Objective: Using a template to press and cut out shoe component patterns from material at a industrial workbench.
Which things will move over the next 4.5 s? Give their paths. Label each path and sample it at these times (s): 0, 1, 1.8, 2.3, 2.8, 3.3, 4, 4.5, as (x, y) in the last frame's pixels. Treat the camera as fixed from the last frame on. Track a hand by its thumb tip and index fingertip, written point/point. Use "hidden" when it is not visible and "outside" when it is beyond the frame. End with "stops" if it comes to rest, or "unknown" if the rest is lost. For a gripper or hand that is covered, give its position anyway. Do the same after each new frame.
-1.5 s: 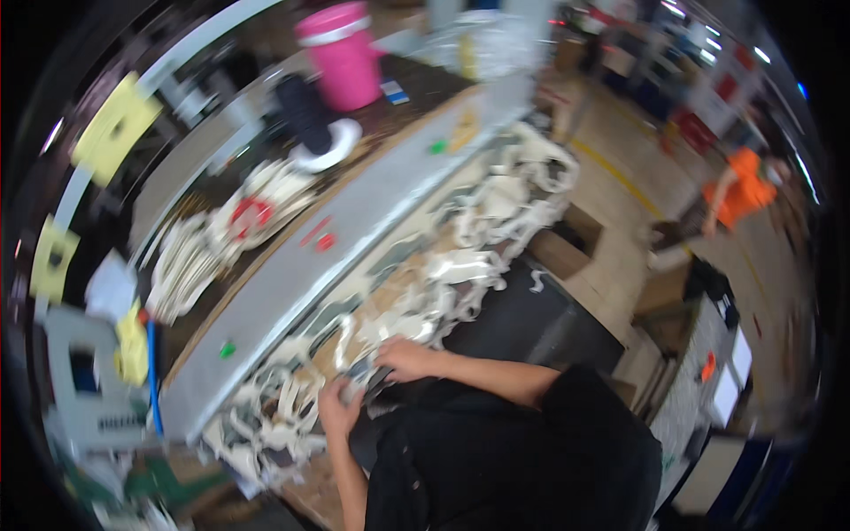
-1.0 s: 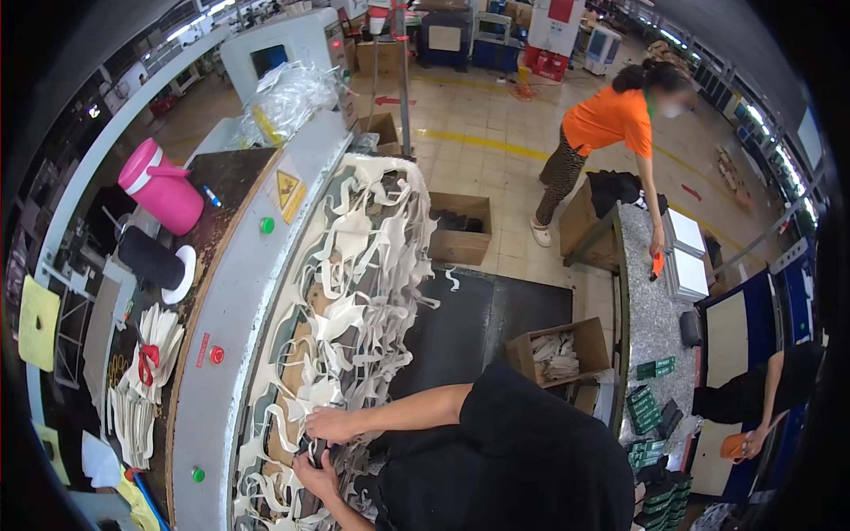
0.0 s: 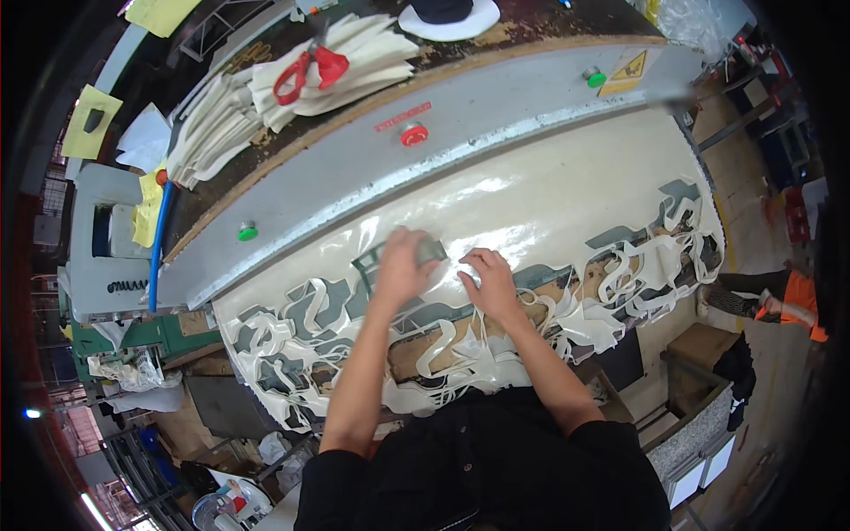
green metal cutting die: (396, 262) (351, 359) (275, 392) (243, 407) (265, 405) (274, 407) (289, 410) (242, 357)
bunch of cream cut shoe pieces: hidden hidden (317, 370) (325, 328) (306, 315) (297, 312) (293, 315) (358, 371)
left hand: (429, 263)/(419, 236) (378, 410)/(361, 394) (306, 409)/(327, 419) (265, 431)/(284, 439) (282, 426)/(301, 435) (291, 428)/(308, 437) (301, 434)/(305, 432) (261, 391)/(262, 390)
right hand: (463, 275)/(463, 261) (377, 365)/(373, 356) (327, 379)/(336, 377) (314, 325)/(327, 318) (299, 306)/(307, 301) (305, 314)/(312, 300) (311, 327)/(312, 304) (362, 390)/(363, 374)

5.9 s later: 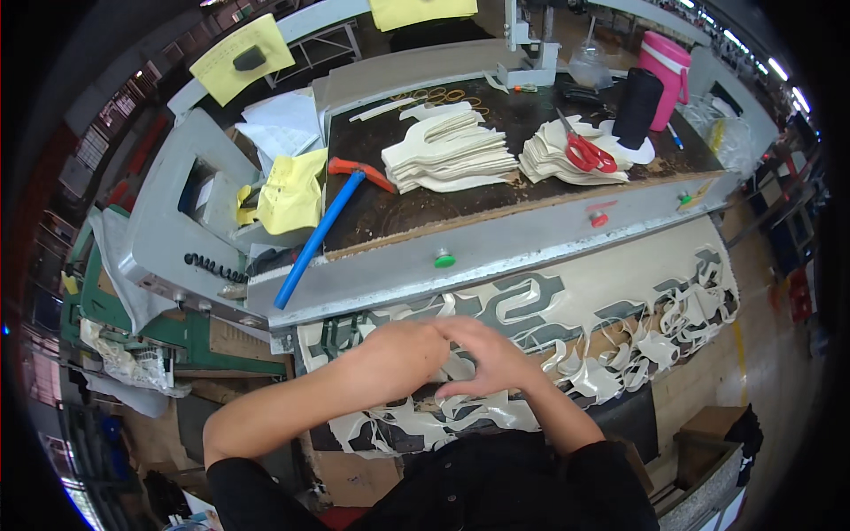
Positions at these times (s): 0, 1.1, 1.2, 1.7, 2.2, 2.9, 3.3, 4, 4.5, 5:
bunch of cream cut shoe pieces: (456, 361) (436, 133) (434, 138) (447, 139) (452, 145) stops
single cream forked shoe piece: (432, 112) (432, 112) (432, 112) (432, 112) (407, 84) (459, 89) (452, 113) (453, 123) stops
left hand: (416, 363)/(413, 356) (409, 158)/(398, 132) (411, 172)/(406, 126) (393, 172)/(398, 130) (390, 105)/(387, 97) (437, 81)/(436, 84) (410, 126)/(406, 135) (403, 148)/(398, 134) (406, 179)/(417, 152) (397, 226)/(385, 182)
right hand: (446, 380)/(442, 315) (452, 185)/(447, 157) (448, 179)/(440, 147) (443, 190)/(437, 153) (435, 196)/(423, 155) (473, 100)/(463, 44) (462, 94)/(461, 98) (473, 185)/(453, 160) (480, 187)/(464, 153) (500, 299)/(503, 262)

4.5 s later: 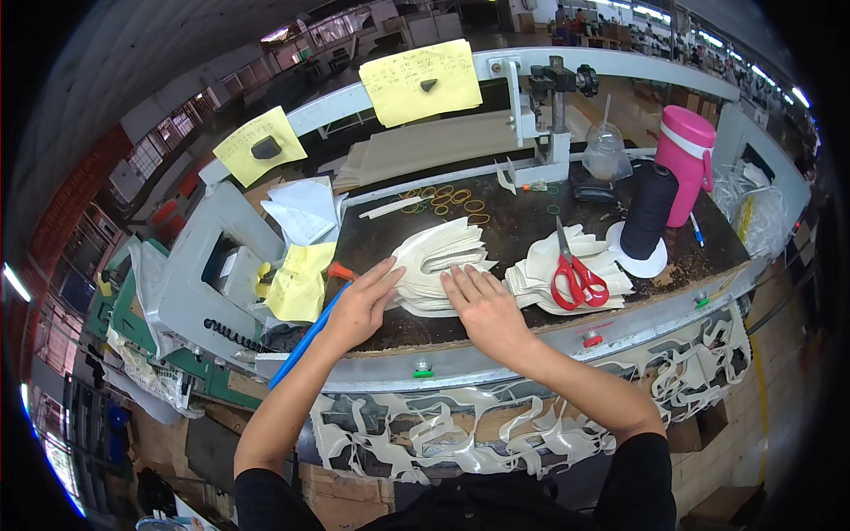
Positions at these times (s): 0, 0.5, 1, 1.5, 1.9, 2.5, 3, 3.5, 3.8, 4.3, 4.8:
green metal cutting die: hidden hidden hidden (340, 401) (342, 419) (525, 413) (589, 388) (585, 398) (581, 401) (580, 403) (585, 407)
sliding cutting board with cream sheet: (518, 422) (518, 422) (492, 422) (498, 420) (513, 438) (554, 415) stops
left hand: (392, 293)/(403, 268) (375, 343)/(363, 305) (437, 468)/(432, 461) (371, 437)/(352, 426) (342, 445)/(322, 427) (506, 449)/(494, 429) (566, 413)/(554, 400) (568, 425)/(554, 415) (566, 423)/(549, 412) stops
right hand: (461, 306)/(448, 272) (466, 413)/(472, 383) (491, 473)/(504, 449) (496, 491)/(512, 480) (533, 497)/(541, 493) (586, 419)/(602, 396) (609, 404)/(614, 385) (611, 410)/(608, 399) stops

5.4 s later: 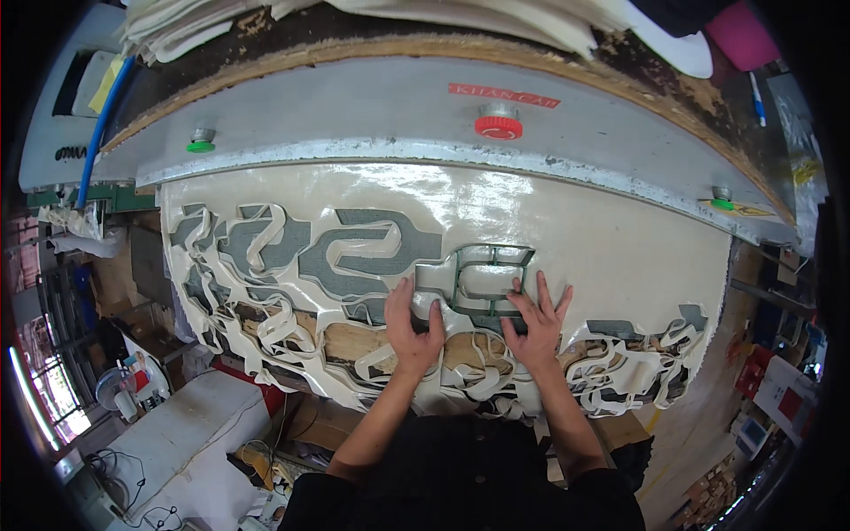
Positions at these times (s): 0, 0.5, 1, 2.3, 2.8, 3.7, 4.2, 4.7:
green metal cutting die: (481, 280) (478, 233) (478, 233) (478, 233) (464, 259) (526, 251) (520, 249) (520, 255)
sliding cutting board with cream sheet: (445, 281) (456, 290) (465, 280) (471, 267) (463, 275) stops
left hand: (434, 304)/(410, 280) (454, 400)/(456, 379) (461, 397)/(459, 375) (514, 309)/(516, 286) (506, 312)/(511, 288) (516, 231)/(522, 243) (484, 292)/(476, 268) (475, 290)/(473, 275)
right hand: (507, 316)/(510, 296) (602, 315)/(606, 309) (571, 374)/(576, 360) (560, 289)/(562, 285) (543, 287)/(547, 285) (563, 285)/(589, 255) (554, 279)/(567, 243) (560, 278)/(570, 246)

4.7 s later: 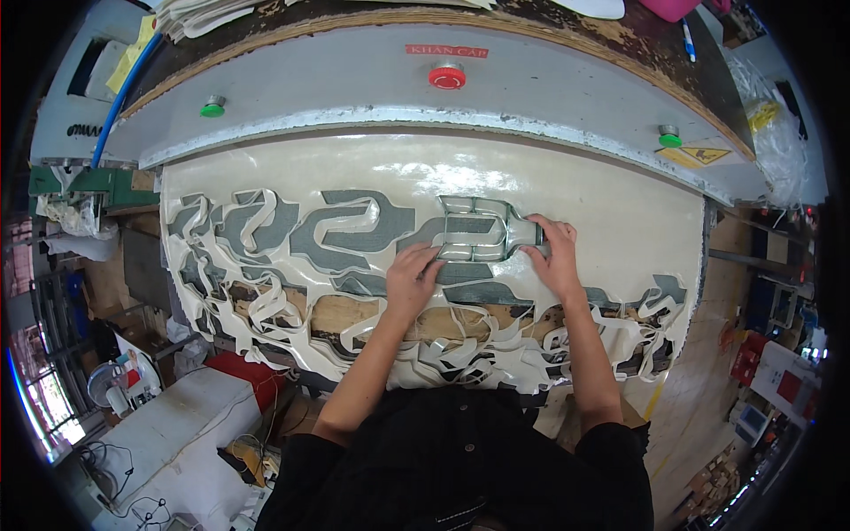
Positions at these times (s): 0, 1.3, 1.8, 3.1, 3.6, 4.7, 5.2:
green metal cutting die: (483, 230) (495, 216) (495, 216) (495, 216) (488, 214) (564, 260) (571, 257)
sliding cutting board with cream sheet: (432, 259) (432, 259) (441, 244) (483, 266) stops
left hand: (440, 261)/(437, 247) (440, 322)/(436, 302) (460, 368)/(458, 352) (536, 303)/(529, 284) (520, 230)/(526, 184) (539, 283)/(518, 268) (543, 296)/(530, 265)
right hand: (523, 249)/(530, 218) (546, 250)/(559, 218) (594, 303)/(593, 302) (561, 285)/(574, 269) (564, 243)/(571, 235) (580, 297)/(598, 263) (583, 291)/(596, 273)

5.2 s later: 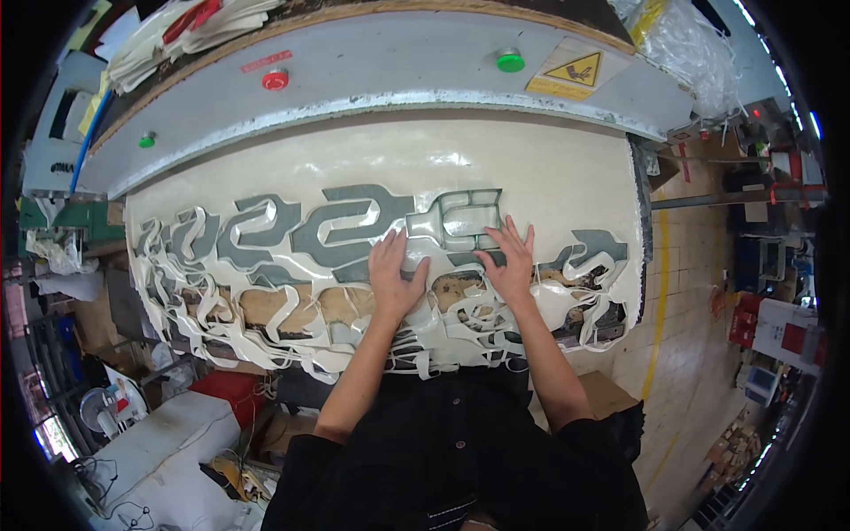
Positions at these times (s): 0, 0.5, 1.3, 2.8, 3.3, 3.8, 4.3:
green metal cutting die: (458, 220) (463, 232) (464, 212) (477, 219) (462, 225) (457, 231) (454, 230)
left hand: (425, 259)/(403, 231) (422, 266)/(405, 243) (422, 242)/(415, 225) (257, 224)/(241, 222) (432, 254)/(424, 235) (415, 253)/(410, 245) (410, 254)/(404, 247)
right hand: (476, 252)/(485, 231) (482, 262)/(489, 239) (442, 242)/(442, 229) (437, 239)/(436, 236) (491, 255)/(497, 234) (484, 260)/(497, 234) (480, 261)/(494, 234)

